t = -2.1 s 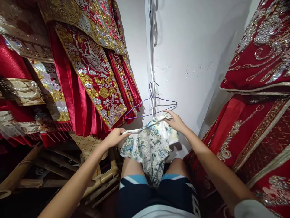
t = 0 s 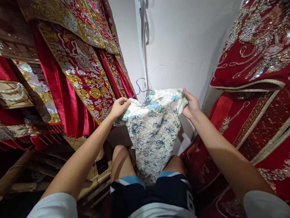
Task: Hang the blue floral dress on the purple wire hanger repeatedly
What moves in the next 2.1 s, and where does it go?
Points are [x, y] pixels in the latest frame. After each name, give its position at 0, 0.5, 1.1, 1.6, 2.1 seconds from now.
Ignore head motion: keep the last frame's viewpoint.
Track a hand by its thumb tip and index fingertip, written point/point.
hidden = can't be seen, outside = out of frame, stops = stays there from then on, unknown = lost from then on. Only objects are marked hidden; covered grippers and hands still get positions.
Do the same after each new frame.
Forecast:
blue floral dress: [153, 126] [114, 163] [149, 128] [147, 133] [147, 131]
purple wire hanger: [146, 94] [115, 130] [159, 97] [149, 106] [149, 106]
left hand: [132, 101]/[129, 104] [121, 96]/[133, 108] [128, 115]/[134, 115] [142, 143]/[135, 137] [148, 145]/[144, 138]
right hand: [182, 90]/[170, 97] [149, 128]/[143, 108] [170, 111]/[175, 105] [159, 128]/[159, 129] [152, 137]/[153, 144]

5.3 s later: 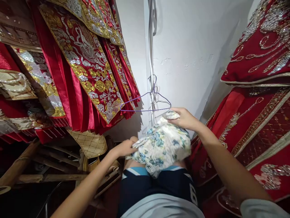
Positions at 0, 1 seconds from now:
blue floral dress: [159, 145] [148, 131]
right hand: [168, 122]/[169, 119] [164, 109]/[168, 114]

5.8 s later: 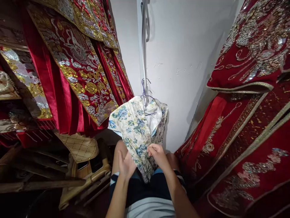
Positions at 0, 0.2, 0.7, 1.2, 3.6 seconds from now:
blue floral dress: [140, 132] [142, 130] [139, 132] [148, 128] [154, 161]
left hand: [125, 147]/[137, 141] [145, 153]/[144, 147] [135, 150]/[133, 150] [148, 151]/[148, 151] [162, 138]/[164, 142]
right hand: [148, 147]/[148, 152] [149, 141]/[150, 147] [151, 142]/[153, 146] [148, 154]/[148, 154] unknown

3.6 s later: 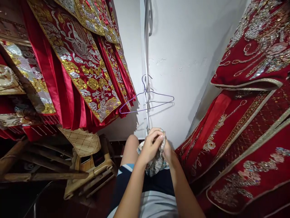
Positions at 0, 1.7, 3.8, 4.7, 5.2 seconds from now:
blue floral dress: [154, 157] [150, 135] [153, 118] [108, 151] [128, 148]
purple wire hanger: [147, 101] [147, 101] [142, 86] [118, 127] [135, 123]
left hand: [163, 136]/[165, 139] [129, 119]/[125, 121] [127, 102]/[128, 103] [143, 109]/[144, 113] [151, 115]/[151, 113]

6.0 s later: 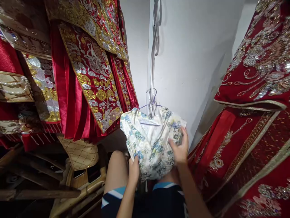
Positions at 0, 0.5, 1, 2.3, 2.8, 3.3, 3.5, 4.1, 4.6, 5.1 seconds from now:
blue floral dress: [153, 142] [149, 140] [148, 142] [155, 140] [150, 136] [157, 150] [155, 159] [148, 179] [151, 154] [146, 151]
left hand: [139, 154]/[138, 149] [147, 161]/[139, 153] [140, 163]/[137, 156] [148, 127]/[149, 121] [124, 103]/[127, 105] [131, 143]/[131, 145] [136, 137]/[137, 138] [145, 147]/[148, 149] [131, 155]/[129, 155] [123, 135]/[123, 137]
right hand: [168, 138]/[177, 129] [160, 147]/[159, 154] [159, 149]/[159, 158] [155, 114]/[154, 118] [155, 130]/[155, 134] [166, 149]/[168, 156] [168, 147]/[168, 154] [144, 171]/[144, 166] [165, 130]/[161, 120] [166, 128]/[166, 129]

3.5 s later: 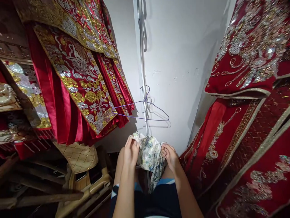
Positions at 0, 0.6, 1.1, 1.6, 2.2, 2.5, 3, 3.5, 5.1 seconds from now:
blue floral dress: [150, 156] [143, 177] [147, 152] [142, 149] [146, 149] [152, 145] [155, 138] [153, 141] hidden
purple wire hanger: [143, 111] [143, 111] [143, 111] [143, 111] [151, 113] [152, 110] [149, 105] [148, 108] hidden
left hand: [131, 137]/[132, 138] [139, 146]/[143, 148] [128, 155]/[126, 155] [119, 136]/[119, 138] [128, 112]/[131, 113] [129, 113]/[130, 118] [126, 108]/[124, 111] [127, 117]/[122, 121] unknown
right hand: [163, 144]/[164, 151] [139, 170]/[138, 164] [159, 127]/[155, 117] [161, 125]/[161, 126] [165, 126]/[163, 117] [174, 118]/[180, 107] [174, 112]/[171, 116] [186, 117]/[174, 118] [198, 148]/[186, 145]

